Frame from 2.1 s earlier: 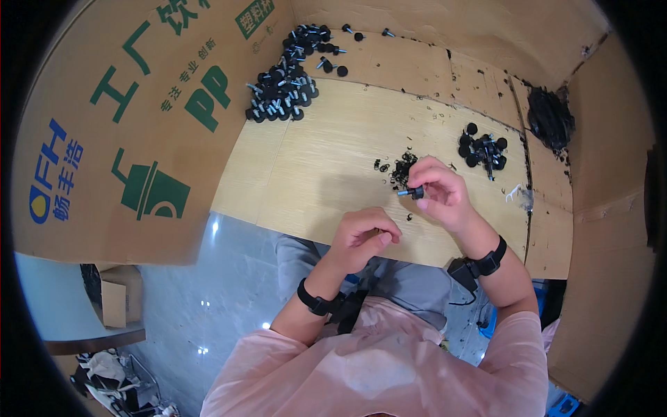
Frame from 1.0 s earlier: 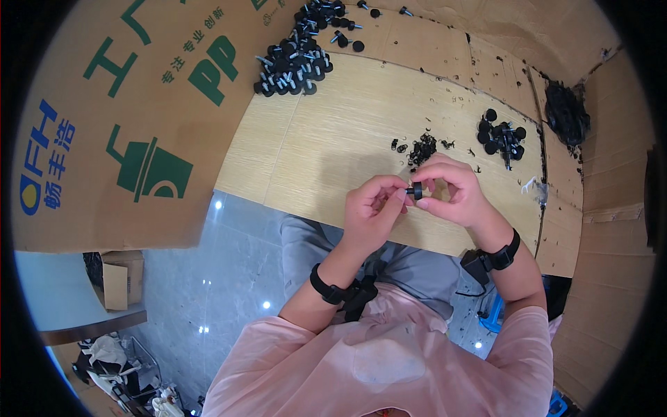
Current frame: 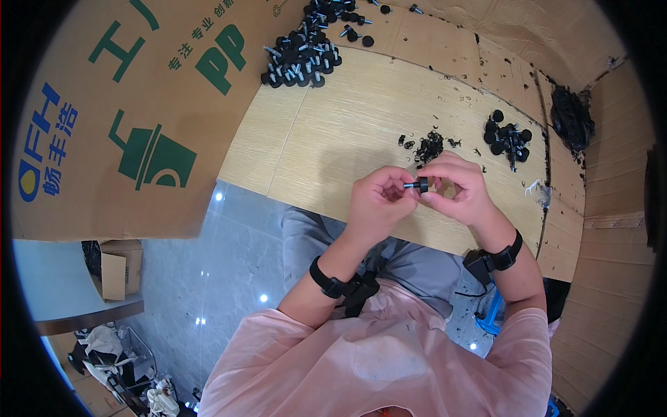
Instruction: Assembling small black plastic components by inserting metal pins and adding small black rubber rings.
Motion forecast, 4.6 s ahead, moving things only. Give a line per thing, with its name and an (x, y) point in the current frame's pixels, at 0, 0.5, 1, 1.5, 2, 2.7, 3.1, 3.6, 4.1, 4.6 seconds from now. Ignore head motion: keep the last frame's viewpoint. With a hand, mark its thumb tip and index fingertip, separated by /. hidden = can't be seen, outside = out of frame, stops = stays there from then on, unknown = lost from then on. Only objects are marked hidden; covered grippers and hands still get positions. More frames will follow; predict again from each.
black knob with metal threaded pin: (419, 185) (425, 189) (430, 185) (464, 196) (549, 236) (502, 215) (451, 212) (443, 217) (435, 220) (422, 232)
thin black strand: hidden hidden hidden (435, 196) (480, 215) (459, 238) (424, 197) (429, 231) (424, 214) (402, 249)
left hand: (412, 191)/(413, 180) (416, 198)/(418, 182) (417, 193)/(421, 187) (416, 197)/(419, 195) (411, 197)/(413, 196) (408, 245)/(406, 260) (424, 220)/(422, 213) (433, 242)/(423, 237) (406, 222)/(412, 217) (409, 256)/(405, 258)
right hand: (425, 196)/(422, 174) (429, 195)/(424, 179) (430, 187)/(423, 178) (462, 210)/(467, 192) (547, 243)/(555, 229) (508, 222)/(503, 198) (454, 217)/(450, 195) (443, 227)/(445, 207) (437, 227)/(437, 212) (425, 237)/(421, 223)

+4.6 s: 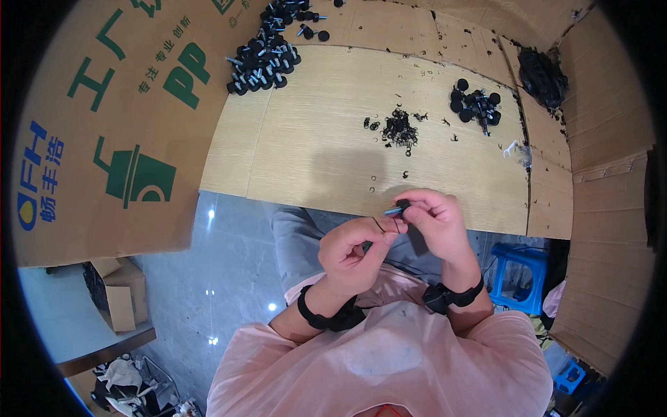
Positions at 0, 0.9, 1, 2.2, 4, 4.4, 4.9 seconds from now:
black knob with metal threaded pin: (399, 207) (414, 207) (413, 209) hidden (434, 91) (420, 102) (419, 98)
left hand: (388, 232)/(383, 234) (385, 243)/(388, 227) (386, 239)/(388, 221) (441, 96)/(445, 88) (408, 109)/(410, 89) (409, 94)/(417, 94) (405, 97)/(404, 94)
right hand: (404, 212)/(397, 198) (417, 211)/(415, 199) (417, 213)/(415, 201) (439, 199)/(438, 187) (433, 105)/(435, 84) (423, 113)/(423, 95) (418, 111)/(420, 94)

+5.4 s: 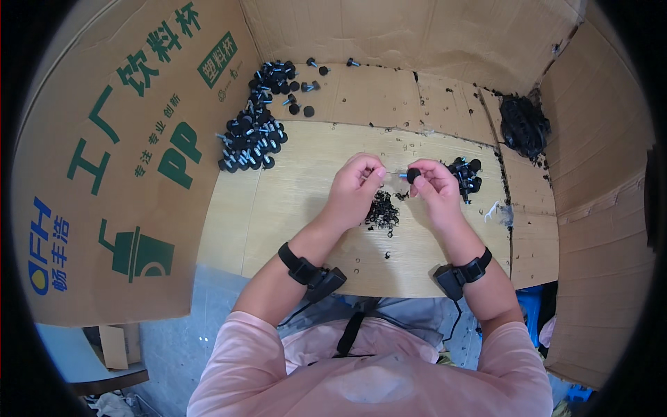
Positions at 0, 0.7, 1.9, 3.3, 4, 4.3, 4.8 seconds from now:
black knob with metal threaded pin: (412, 175) (421, 172) (403, 183) (474, 146) (387, 221) (378, 207) hidden
left hand: (384, 173)/(385, 174) (358, 155)/(364, 160) (392, 184)/(382, 200) (368, 282)/(364, 275) (373, 235)/(367, 217) (368, 210)/(369, 221) (318, 140)/(326, 140)
right hand: (412, 182)/(411, 167) (425, 167)/(417, 161) (408, 182)/(398, 175) (489, 143)/(472, 134) (396, 224)/(386, 211) (391, 208)/(383, 198) (454, 159)/(454, 152)

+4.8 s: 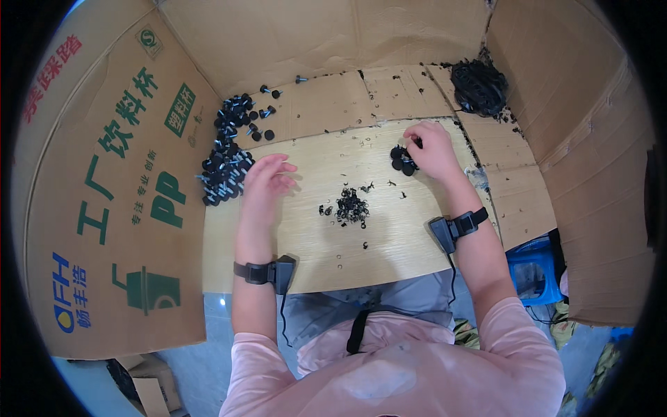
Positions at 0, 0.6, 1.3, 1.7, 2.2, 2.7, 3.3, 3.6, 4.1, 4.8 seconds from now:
black knob with metal threaded pin: hidden (391, 139) (352, 184) (351, 180) (348, 207) (357, 178) (355, 176) (355, 181) stops
left hand: (276, 160)/(285, 158) (329, 170)/(333, 165) (347, 184)/(349, 186) (342, 183)/(344, 184) (323, 240)/(319, 244) (348, 192)/(348, 185) (342, 180)/(346, 175) (343, 180)/(347, 176) (343, 182)/(345, 177) (344, 186)/(345, 177)
right hand: (410, 141)/(409, 135) (398, 145)/(396, 135) (355, 192)/(351, 175) (356, 188)/(355, 173) (356, 212)/(348, 200) (363, 183)/(358, 169) (361, 185)/(355, 169) (362, 188)/(354, 173) stops

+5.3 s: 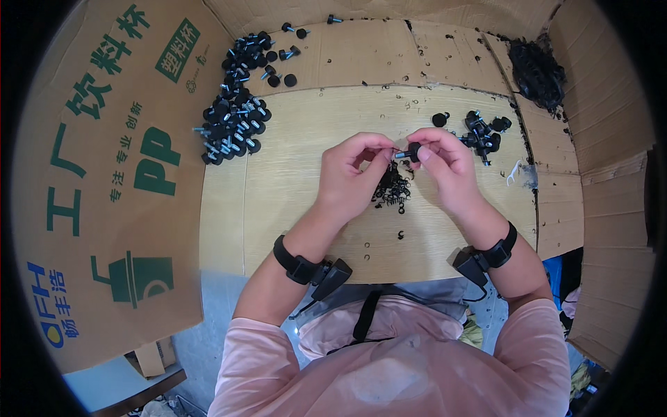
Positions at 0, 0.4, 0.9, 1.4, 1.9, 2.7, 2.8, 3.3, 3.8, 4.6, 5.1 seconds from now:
black knob with metal threaded pin: (411, 152) (408, 144) (403, 149) (422, 143) (429, 135) (405, 157) (404, 157) (431, 154) (552, 107) (412, 146) (393, 161)
thin black strand: hidden (376, 144) (387, 149) (398, 155) hidden hidden hidden (402, 162) (428, 114) (398, 136) (381, 148)
left hand: (386, 156)/(390, 146) (379, 145)/(383, 140) (399, 156)/(401, 159) (379, 159)/(378, 167) (391, 151)/(400, 151) (403, 159)/(404, 164) (403, 166)/(403, 169) (386, 171)/(381, 178) (302, 137)/(301, 156) (392, 149)/(402, 161) (374, 131)/(374, 128)
right hand: (417, 151)/(411, 138) (413, 154)/(410, 135) (411, 162)/(407, 143) (433, 129)/(416, 135) (442, 131)/(432, 118) (409, 171)/(404, 144) (406, 173)/(403, 144) (437, 161)/(426, 144) (564, 111)/(552, 95) (414, 160)/(409, 132) (397, 171)/(390, 148)

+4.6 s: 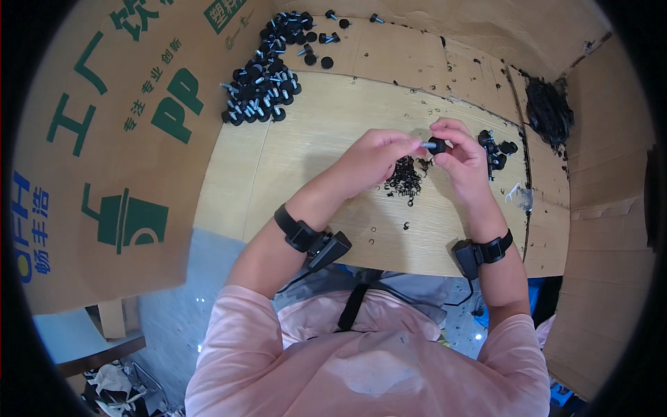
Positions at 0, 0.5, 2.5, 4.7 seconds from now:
black knob with metal threaded pin: (435, 145) (413, 156) (427, 155) (398, 148)
thin black strand: (424, 133) (406, 141) hidden hidden
left hand: (417, 143)/(422, 157) (404, 124)/(403, 122) (416, 156)/(421, 148) (393, 137)/(384, 143)
right hand: (433, 158)/(435, 132) (415, 166)/(414, 143) (430, 149)/(426, 147) (441, 136)/(441, 125)

